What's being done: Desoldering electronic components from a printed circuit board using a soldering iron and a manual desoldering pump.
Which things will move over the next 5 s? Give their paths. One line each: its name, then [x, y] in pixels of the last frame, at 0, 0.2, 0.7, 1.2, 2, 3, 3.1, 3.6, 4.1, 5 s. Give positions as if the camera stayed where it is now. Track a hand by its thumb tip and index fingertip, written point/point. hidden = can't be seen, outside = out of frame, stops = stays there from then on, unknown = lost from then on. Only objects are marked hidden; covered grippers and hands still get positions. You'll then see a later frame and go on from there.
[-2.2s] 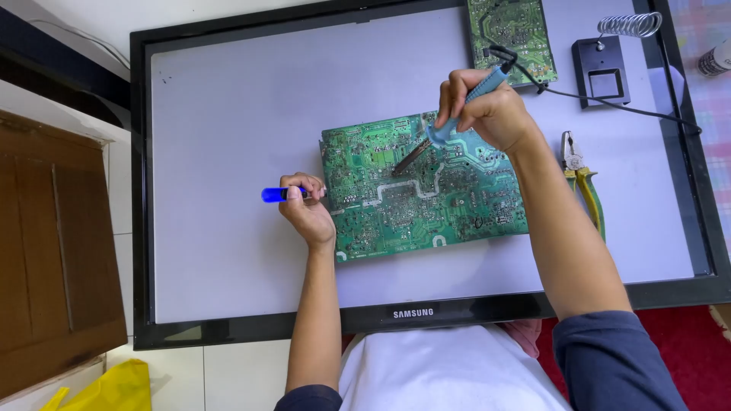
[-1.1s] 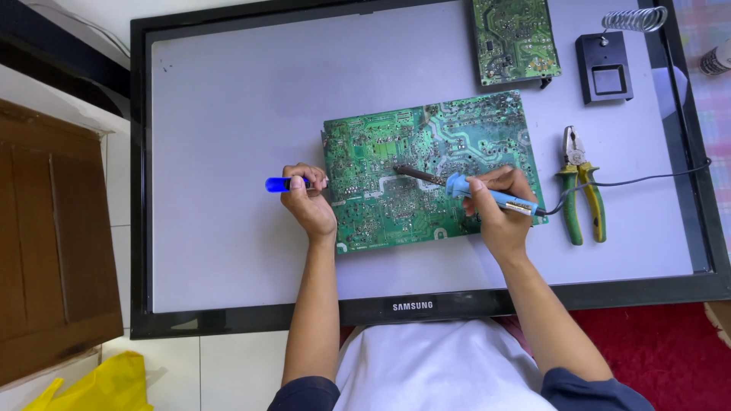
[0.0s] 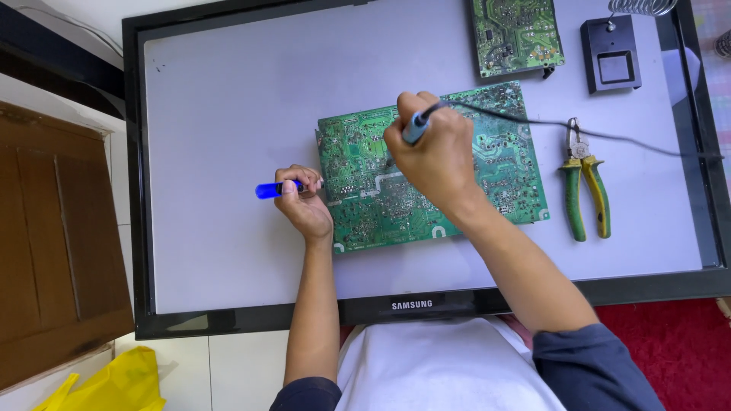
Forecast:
light blue soldering iron: [411, 134] [432, 119] [455, 133] [444, 131] [449, 117] [453, 148] [450, 157] [455, 170] [470, 172] [473, 174]
right hand: [401, 125]/[413, 137] [431, 101]/[444, 110] [459, 107]/[476, 125] [437, 120]/[453, 126] [446, 102]/[460, 108] [459, 129]/[469, 146] [452, 137]/[464, 155] [457, 152]/[473, 174] [487, 152]/[498, 173] [483, 159]/[495, 176]

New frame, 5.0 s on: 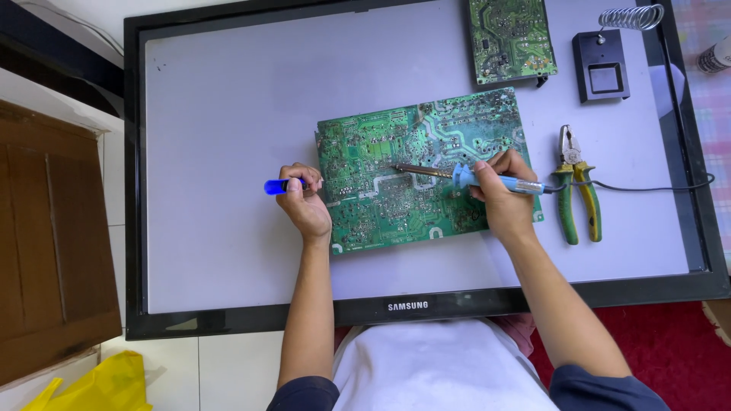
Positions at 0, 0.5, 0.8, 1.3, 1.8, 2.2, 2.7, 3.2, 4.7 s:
light blue soldering iron: [469, 177] [462, 174] [467, 178] [472, 171] [440, 100] [403, 83] [373, 86] [363, 92] [425, 96]
right hand: [480, 163]/[491, 179] [453, 169]/[470, 172] [474, 165]/[484, 180] [473, 157]/[489, 169] [441, 64]/[461, 59] [388, 48]/[404, 41] [356, 57]/[368, 44] [347, 67]/[353, 48] [420, 63]/[434, 55]

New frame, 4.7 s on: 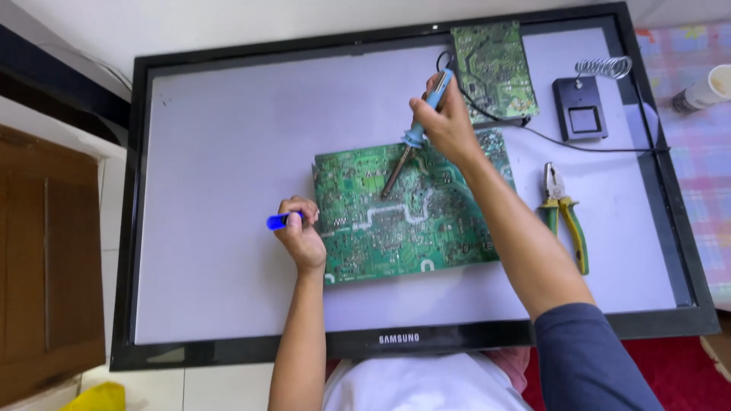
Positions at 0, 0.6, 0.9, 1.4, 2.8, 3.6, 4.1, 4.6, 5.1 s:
light blue soldering iron: [418, 130] [436, 137] [440, 139] [405, 122] [462, 156] [452, 156] [442, 151] [439, 145] [445, 147]
right hand: [413, 101]/[426, 93] [441, 105]/[458, 108] [448, 109]/[459, 111] [398, 95]/[410, 91] [480, 131]/[496, 132] [461, 132]/[477, 132] [447, 129]/[464, 123] [444, 117]/[462, 114] [447, 120]/[467, 116]

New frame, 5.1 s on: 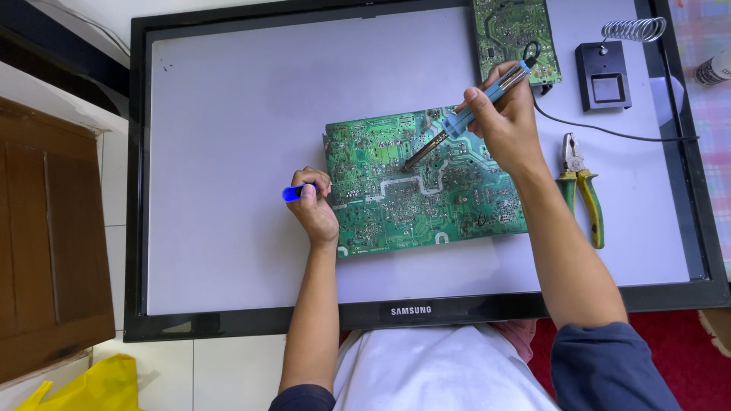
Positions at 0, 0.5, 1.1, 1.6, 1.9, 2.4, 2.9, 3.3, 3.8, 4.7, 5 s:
light blue soldering iron: [464, 119] [473, 158] [475, 171] [475, 171] [480, 173] [476, 164] [469, 139] [475, 136] [459, 128] [454, 112] [428, 140]
right hand: [468, 89]/[489, 85] [488, 140]/[505, 144] [503, 158]/[515, 165] [505, 158]/[516, 165] [513, 160]/[523, 167] [499, 149]/[514, 155] [483, 118]/[498, 118] [493, 110]/[507, 114] [463, 108]/[481, 100] [453, 90]/[469, 83] [421, 122]/[430, 112]

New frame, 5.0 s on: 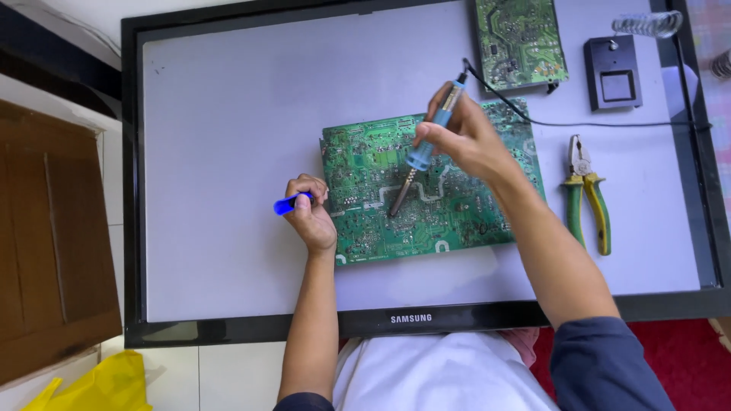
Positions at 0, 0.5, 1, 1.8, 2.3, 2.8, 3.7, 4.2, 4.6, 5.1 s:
light blue soldering iron: [425, 148] [469, 123] [463, 126] [489, 131] [473, 129] [477, 126] [477, 125] [478, 125] [477, 132] [432, 126]
blue desoldering pump: [300, 201] [301, 200] [300, 201] [273, 201] [288, 201] [289, 203] [291, 188] [288, 190] stops
left hand: [302, 192]/[318, 198] [304, 194]/[319, 198] [297, 203]/[318, 200] [239, 210]/[282, 200] [254, 203]/[302, 211] [258, 205]/[302, 213] [288, 182]/[302, 183] [283, 183]/[299, 182] [285, 188]/[298, 188] [284, 189]/[297, 187]
right hand: [418, 130]/[428, 119] [477, 94]/[494, 91] [465, 109]/[479, 100] [508, 101]/[518, 107] [486, 104]/[501, 100] [483, 109]/[500, 96] [485, 111]/[500, 99] [484, 106]/[502, 96] [483, 113]/[505, 107] [417, 118]/[433, 111]

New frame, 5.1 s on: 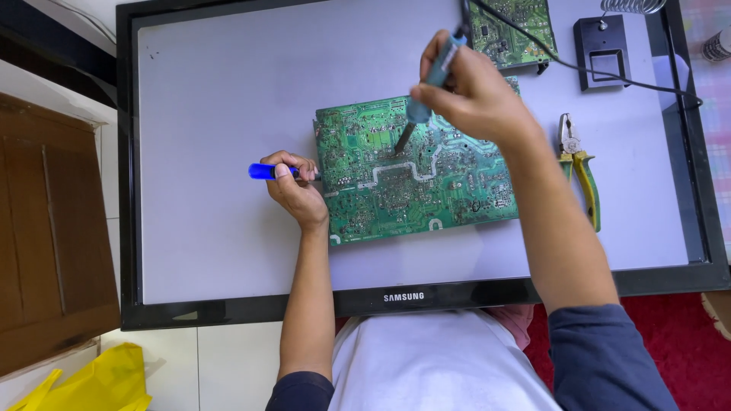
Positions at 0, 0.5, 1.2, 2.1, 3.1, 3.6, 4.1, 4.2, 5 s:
light blue soldering iron: [425, 99] [457, 88] [475, 95] [539, 108] [478, 88] [474, 106] [458, 99] [456, 102] [450, 127]
blue desoldering pump: [284, 172] [291, 174] [285, 171] [307, 176] [297, 170] stops
left hand: [281, 166]/[293, 165] [290, 169]/[305, 170] [281, 165]/[295, 165] [300, 146]/[315, 156] [291, 148]/[307, 154] [290, 146]/[316, 150] stops
right hand: [411, 92]/[427, 84] [459, 58]/[475, 58] [485, 64]/[500, 71] [562, 89]/[565, 95] [503, 66]/[505, 72] [485, 85]/[498, 82] [458, 80]/[471, 73] [455, 88]/[468, 79] [435, 125]/[445, 117]

